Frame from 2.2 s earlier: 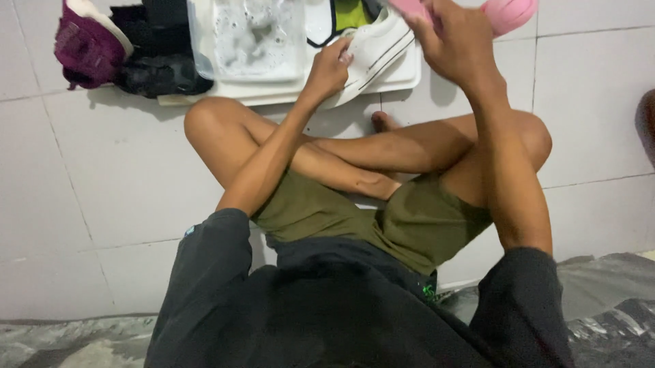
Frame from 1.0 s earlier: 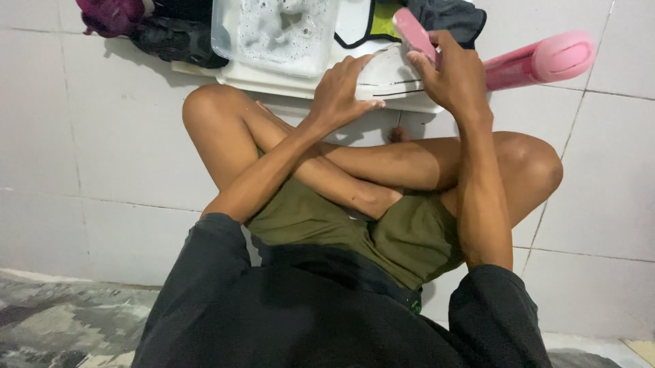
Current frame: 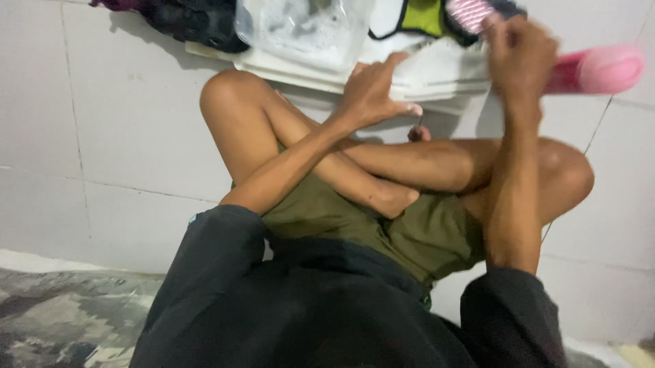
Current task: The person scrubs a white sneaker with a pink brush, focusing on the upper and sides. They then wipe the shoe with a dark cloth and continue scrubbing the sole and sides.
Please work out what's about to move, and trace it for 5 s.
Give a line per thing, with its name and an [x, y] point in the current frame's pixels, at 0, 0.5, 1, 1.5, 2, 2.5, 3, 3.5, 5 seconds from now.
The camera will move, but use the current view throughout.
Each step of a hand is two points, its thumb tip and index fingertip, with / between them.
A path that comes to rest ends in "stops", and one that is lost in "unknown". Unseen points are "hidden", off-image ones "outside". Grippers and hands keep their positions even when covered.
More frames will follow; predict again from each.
white sneaker with black stripes: [435, 76] [450, 72] [430, 82] [444, 76] [433, 89] [442, 78] [433, 92] [435, 74] [437, 70]
pink scrub brush: [473, 14] [343, 40] [409, 21] [436, 83] [440, 72] [406, 98] [450, 74] [398, 99] [425, 81]
left hand: [423, 114]/[408, 54] [398, 77]/[382, 93] [424, 104]/[416, 66] [412, 118]/[407, 84] [412, 117]/[410, 83] [411, 119]/[408, 85] [410, 119]/[409, 87] [410, 119]/[407, 87] [412, 113]/[406, 70]
right hand: [490, 15]/[499, 43] [358, 30]/[368, 27] [432, 25]/[449, 41] [440, 76]/[468, 87] [449, 61]/[473, 86] [416, 85]/[437, 103] [460, 60]/[478, 82] [402, 88]/[433, 101] [439, 68]/[460, 77]

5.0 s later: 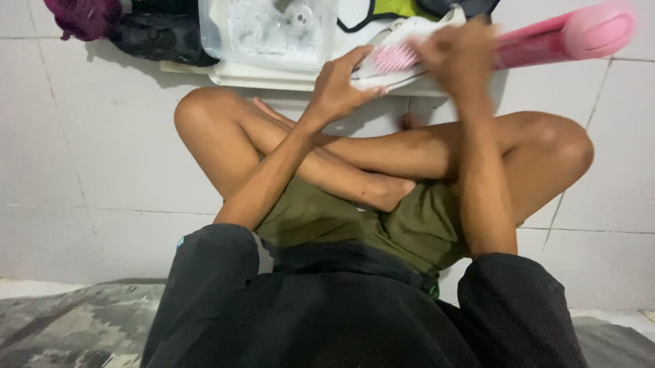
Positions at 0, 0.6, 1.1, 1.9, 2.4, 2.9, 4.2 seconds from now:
pink scrub brush: [398, 56] [378, 68] [420, 43] [439, 41] [434, 43] [370, 72] [454, 25]
left hand: [385, 92]/[374, 48] [383, 90]/[371, 48] [379, 86]/[366, 45] [377, 79]/[368, 41] [377, 79]/[368, 39] [376, 84]/[363, 44] [383, 87]/[370, 47]
right hand: [410, 40]/[433, 47] [393, 51]/[412, 81] [441, 35]/[463, 56] [466, 30]/[478, 64] [459, 40]/[461, 68] [388, 61]/[408, 103] [478, 22]/[484, 55]

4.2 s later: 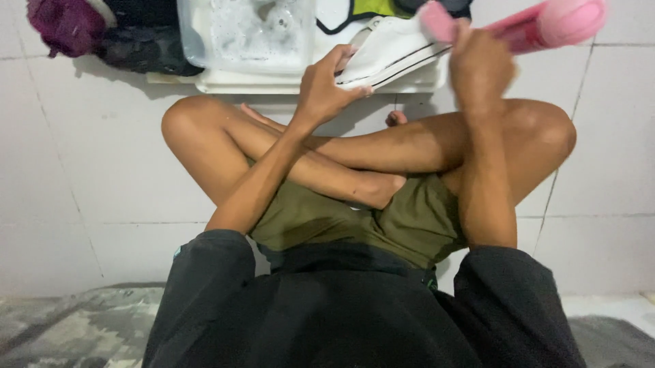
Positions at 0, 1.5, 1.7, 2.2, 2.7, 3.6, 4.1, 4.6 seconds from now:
white sneaker with black stripes: [394, 49] [365, 73] [359, 62] [364, 72] [365, 72] [368, 74] [363, 63] [361, 74]
pink scrub brush: [439, 22] [395, 27] [361, 78] [379, 26] [372, 26] [383, 19] [358, 70] hidden
left hand: [372, 90]/[357, 51] [343, 47]/[350, 31] [331, 52]/[338, 37] [336, 51]/[339, 38] [336, 56]/[341, 45] [337, 57]/[343, 47] [333, 59]/[340, 48] [331, 58]/[343, 48]
right hand: [463, 19]/[471, 50] [409, 15]/[434, 43] [368, 69]/[408, 84] [395, 29]/[416, 37] [382, 17]/[420, 22] [354, 51]/[388, 66] [372, 46]/[410, 51] unknown

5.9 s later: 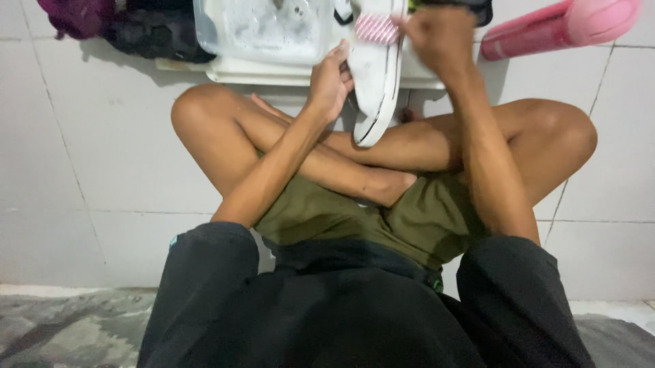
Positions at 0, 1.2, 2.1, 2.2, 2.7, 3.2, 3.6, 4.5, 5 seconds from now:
white sneaker with black stripes: [377, 67] [380, 67] [375, 65] [376, 61] [378, 70] [388, 75] [389, 67] [385, 74] [388, 76]
pink scrub brush: [381, 29] [381, 51] [374, 53] [406, 2] [276, 0] [277, 3] [408, 63] [408, 53] [408, 48]
left hand: [346, 45]/[352, 40] [338, 26]/[365, 26] [341, 23]/[362, 21] [358, 30]/[381, 31] [379, 48]/[363, 53] [383, 57]/[381, 53] [364, 37]/[380, 32] [353, 45]/[376, 45] [358, 51]/[372, 45]
right hand: [397, 20]/[415, 39] [392, 32]/[418, 57] [388, 32]/[414, 51] outside/[437, 21] outside/[314, 0] outside/[321, 5] [412, 60]/[455, 58] unknown

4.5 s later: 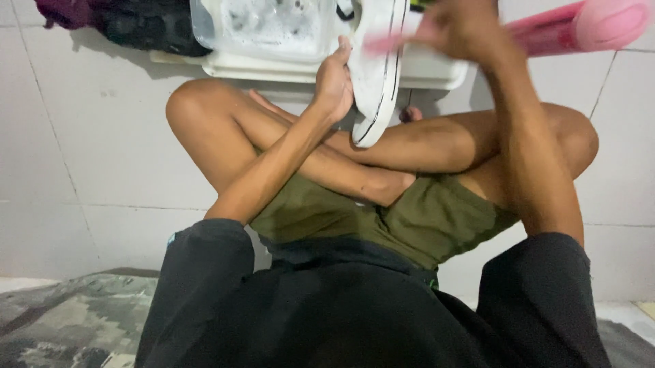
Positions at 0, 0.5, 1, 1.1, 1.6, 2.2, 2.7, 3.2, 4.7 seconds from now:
pink scrub brush: [402, 46] [402, 40] [383, 101] [398, 42] [380, 84] [389, 53] [385, 60] [384, 62] [398, 21]
left hand: [346, 36]/[370, 36] [351, 42]/[366, 36] [344, 40]/[366, 39] [345, 40]/[367, 39] [348, 40]/[355, 38] [346, 31]/[350, 34] [344, 35]/[352, 42] [342, 34]/[353, 40] [379, 64]/[370, 55]

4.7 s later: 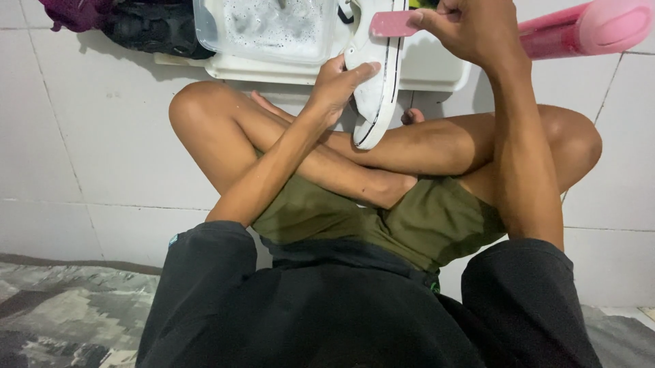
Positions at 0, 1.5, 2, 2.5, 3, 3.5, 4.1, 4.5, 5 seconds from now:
pink scrub brush: [397, 24] [399, 34] [380, 86] [382, 79] [392, 38] [392, 49] outside [398, 2] outside
left hand: [377, 66]/[369, 57] [355, 41]/[366, 36] [357, 41]/[369, 36] [357, 36]/[361, 36] [361, 39]/[368, 36] [359, 37]/[371, 37] [379, 65]/[373, 25] [376, 67]/[367, 28] [377, 72]/[362, 33]
right hand: [409, 16]/[460, 32] [409, 26]/[443, 36] [390, 66]/[432, 63] [388, 66]/[441, 62] [398, 25]/[438, 40] [402, 34]/[442, 49] outside/[466, 18] outside/[444, 30] [411, 1]/[434, 25]

